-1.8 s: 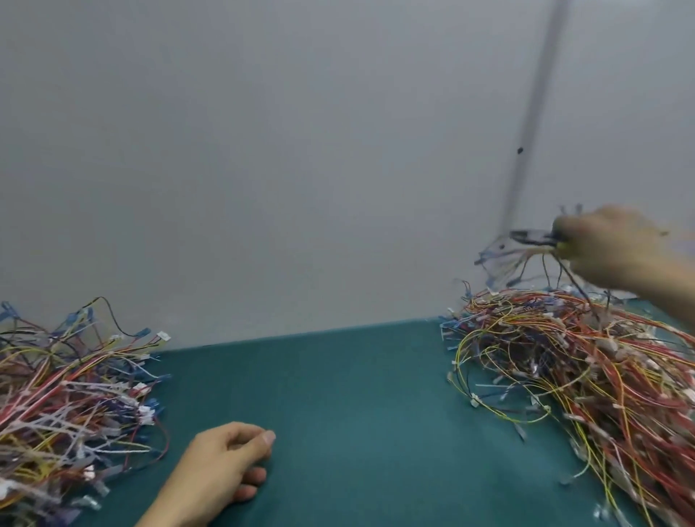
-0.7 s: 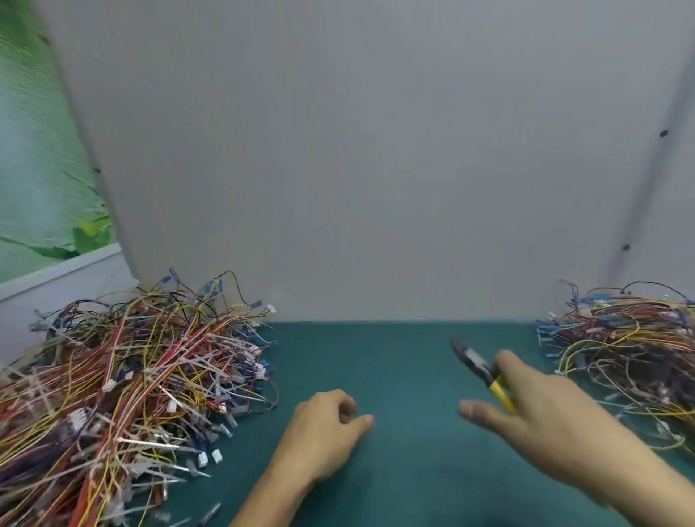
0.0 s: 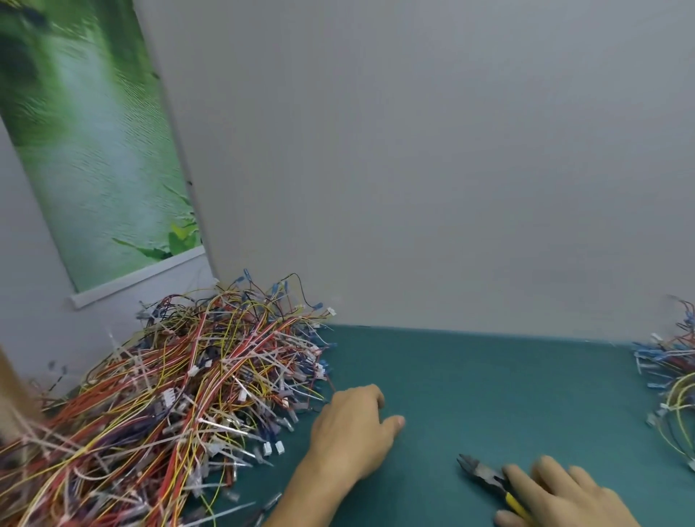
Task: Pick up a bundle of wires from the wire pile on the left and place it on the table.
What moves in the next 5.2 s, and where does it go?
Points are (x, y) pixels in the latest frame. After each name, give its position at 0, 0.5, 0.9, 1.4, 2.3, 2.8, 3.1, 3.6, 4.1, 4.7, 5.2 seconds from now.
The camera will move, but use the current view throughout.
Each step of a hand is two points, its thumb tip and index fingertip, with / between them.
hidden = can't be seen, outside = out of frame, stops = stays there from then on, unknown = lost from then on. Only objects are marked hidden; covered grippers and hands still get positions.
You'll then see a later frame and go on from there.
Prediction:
yellow-handled cutting pliers: (506, 492) (503, 491) (505, 493) (504, 492) (563, 432) (597, 461) (654, 446) (676, 436) outside (692, 461) outside
red and yellow wire bundle with cable ties: hidden hidden (208, 398) (221, 385) (296, 380) (393, 479) (448, 454) (455, 444) (533, 456) outside outside
left hand: (401, 409)/(382, 396) (256, 325)/(258, 332) (239, 331)/(247, 338) (266, 274)/(273, 281) (366, 301)/(377, 313) (561, 483)/(574, 470) (443, 518)/(409, 469) (314, 455)/(366, 463) (414, 301)/(455, 334) (379, 447)/(384, 445) (385, 431)/(389, 431)
right hand: (483, 463)/(513, 491) (502, 469)/(519, 485) (500, 467)/(514, 474) (497, 466)/(511, 471) (523, 432)/(538, 447) (536, 423)/(536, 436) (583, 396)/(595, 404) (621, 380)/(625, 394) (647, 389)/(659, 393) outside/(678, 495) outside/(672, 435)

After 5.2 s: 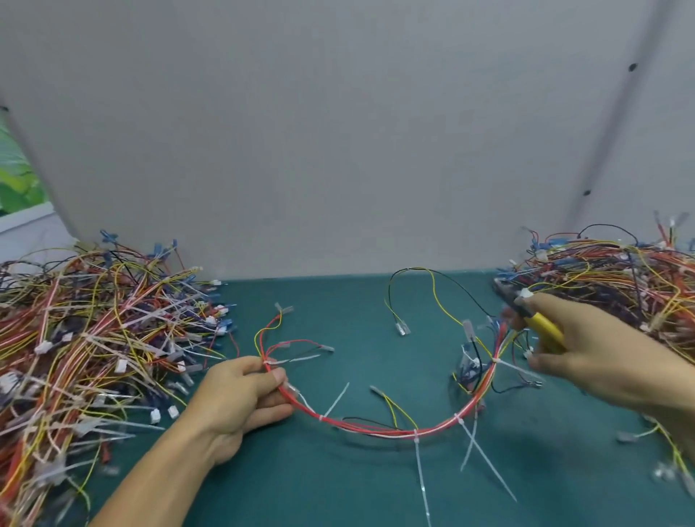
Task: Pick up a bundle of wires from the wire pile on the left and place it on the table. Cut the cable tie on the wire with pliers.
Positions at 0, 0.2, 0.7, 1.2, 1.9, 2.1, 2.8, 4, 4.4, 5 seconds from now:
yellow-handled cutting pliers: (540, 323) (510, 333) (532, 328) (506, 352) (525, 364) (516, 379) (509, 329) (498, 363) (486, 350) (481, 349)
red and yellow wire bundle with cable ties: (396, 434) (392, 414) (382, 348) (387, 373) (401, 456) (402, 488) (406, 481) (402, 478) (378, 453) (389, 439)
left hand: (285, 374)/(288, 373) (277, 340)/(284, 337) (245, 320)/(251, 313) (264, 337)/(268, 368) (290, 415)/(278, 405) (294, 391)/(279, 370) (295, 384)/(300, 339) (289, 380)/(275, 355) (276, 383)/(257, 331) (420, 466)/(422, 430)
right hand: (527, 360)/(509, 332) (492, 363)/(478, 331) (504, 340)/(528, 361) (485, 363)/(515, 358) (524, 395)/(521, 395) (517, 413)/(512, 411) (479, 340)/(499, 347) (486, 405)/(490, 385) (462, 381)/(476, 369) (455, 372)/(474, 365)

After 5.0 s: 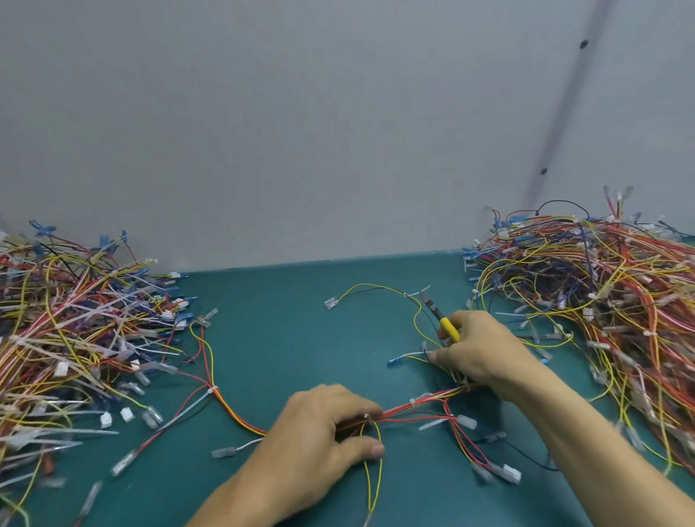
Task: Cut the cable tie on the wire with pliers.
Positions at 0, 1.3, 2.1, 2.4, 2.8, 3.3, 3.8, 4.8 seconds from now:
yellow-handled cutting pliers: (447, 327) (538, 393) (531, 394) (524, 395) (520, 389) (522, 389) (531, 435) (517, 451)
red and yellow wire bundle with cable ties: (358, 422) (367, 413) (353, 424) (350, 424) (340, 423) (352, 421) (358, 424) (361, 427)
bunch of white cable tie tails: hidden (473, 349) (465, 349) (463, 354) (461, 356) (450, 339) (442, 356) (424, 393)
left hand: (388, 445)/(390, 410) (464, 347)/(466, 336) (467, 359)/(474, 364) (466, 363)/(472, 365) (464, 363)/(470, 367) (454, 348)/(464, 342) (428, 393)/(454, 393) (450, 424)/(454, 417)
right hand: (423, 351)/(441, 343) (548, 411)/(541, 395) (537, 405)/(507, 379) (536, 407)/(516, 391) (539, 397)/(529, 388) (518, 390)/(517, 380) (574, 452)/(552, 423) (572, 508)/(557, 465)

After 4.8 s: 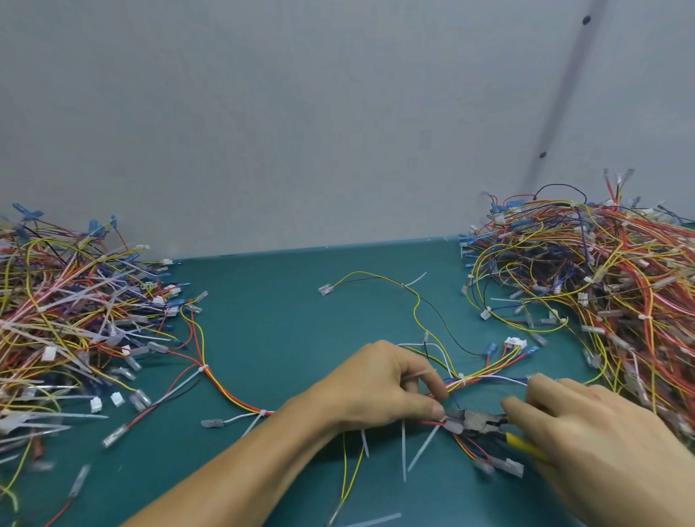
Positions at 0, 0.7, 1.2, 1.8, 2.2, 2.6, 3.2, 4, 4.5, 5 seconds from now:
yellow-handled cutting pliers: (508, 434) (506, 432) (500, 431) (503, 425) (488, 387) (476, 368) (482, 389) (466, 406) (465, 405) (468, 399)
red and yellow wire bundle with cable ties: (353, 411) (354, 411) (361, 410) (362, 409) (362, 409) (362, 409) (372, 420) (374, 422) (374, 423) (365, 418)
bunch of white cable tie tails: (416, 376) (422, 376) (438, 363) (412, 335) (343, 308) (374, 338) (394, 368) (389, 367) (391, 367) (352, 320)
left hand: (442, 406)/(446, 400) (453, 401)/(450, 392) (453, 377)/(448, 388) (425, 344)/(424, 364) (349, 349)/(360, 339) (382, 345)/(390, 371) (408, 385)/(406, 394) (407, 384)/(403, 394) (407, 380)/(401, 395) (361, 342)/(365, 352)
right hand: (562, 489)/(547, 447) (489, 425)/(500, 412) (488, 417)/(486, 398) (484, 419)/(491, 395) (503, 423)/(480, 379) (509, 407)/(491, 366) (522, 421)/(506, 396) (512, 435)/(500, 410) (513, 434)/(498, 412) (475, 407)/(463, 375)

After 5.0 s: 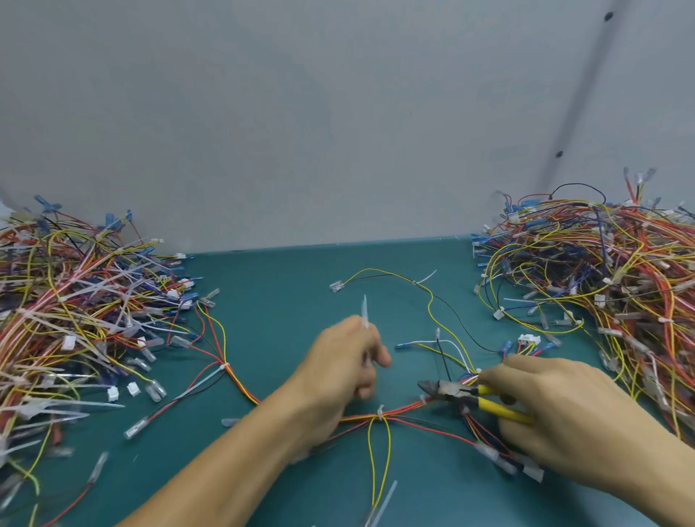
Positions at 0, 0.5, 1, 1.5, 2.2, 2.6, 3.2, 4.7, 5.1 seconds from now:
yellow-handled cutting pliers: (481, 399) (451, 394) (440, 412) (436, 412) (436, 416) (434, 417) (393, 389) (349, 421) (345, 429)
red and yellow wire bundle with cable ties: (377, 415) (374, 416) (372, 415) (371, 416) (371, 419) (370, 418) (368, 415) (350, 433) (347, 436)
bunch of white cable tie tails: (365, 317) (334, 370) (353, 374) (352, 374) (351, 373) (347, 368) (236, 332) (282, 375) (282, 376)
left hand: (374, 339)/(378, 349) (371, 414)/(371, 384) (377, 386)/(373, 401) (376, 384)/(370, 400) (375, 382)/(367, 400) (371, 378)/(365, 395) (253, 323)/(267, 336) (294, 394)/(287, 403) (294, 394)/(289, 402)
right hand: (489, 407)/(476, 375) (450, 395)/(442, 363) (448, 416)/(440, 388) (466, 436)/(464, 417) (469, 442)/(466, 421) (468, 450)/(465, 426) (401, 413)/(395, 383) (364, 427)/(370, 414) (357, 434)/(365, 420)

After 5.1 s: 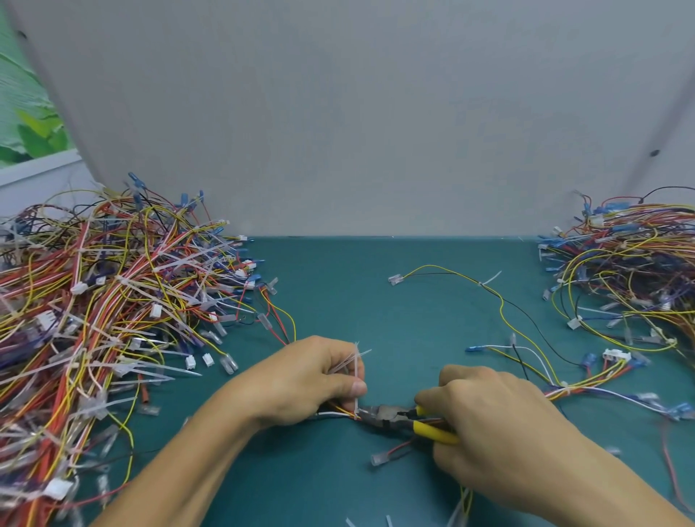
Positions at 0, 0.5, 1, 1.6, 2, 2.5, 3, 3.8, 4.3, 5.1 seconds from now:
yellow-handled cutting pliers: (417, 423) (412, 421) (409, 421) (411, 410) (407, 406) (335, 379) (337, 386) (364, 330) (364, 334) (383, 396)
red and yellow wire bundle with cable ties: (418, 430) (416, 430) (416, 430) (414, 423) (414, 423) (414, 423) (466, 417) (451, 458) (462, 463) (411, 462)
bunch of white cable tie tails: (352, 363) (352, 363) (351, 363) (306, 309) (260, 281) (276, 342) (272, 343) (271, 301) (289, 314) (297, 350)
left hand: (363, 382)/(359, 390) (363, 384)/(358, 391) (362, 382)/(356, 390) (325, 322)/(321, 330) (257, 309)/(276, 307) (284, 377)/(270, 371) (262, 380)/(245, 377) (300, 336)/(298, 333) (330, 343)/(330, 322) (313, 387)/(327, 371)
right hand: (430, 429)/(439, 417) (426, 429)/(437, 417) (424, 421)/(430, 411) (421, 419)/(434, 411) (401, 416)/(428, 409) (325, 389)/(345, 378) (333, 395)/(345, 379) (337, 355)/(342, 351) (340, 369)/(340, 357) (399, 400)/(403, 392)

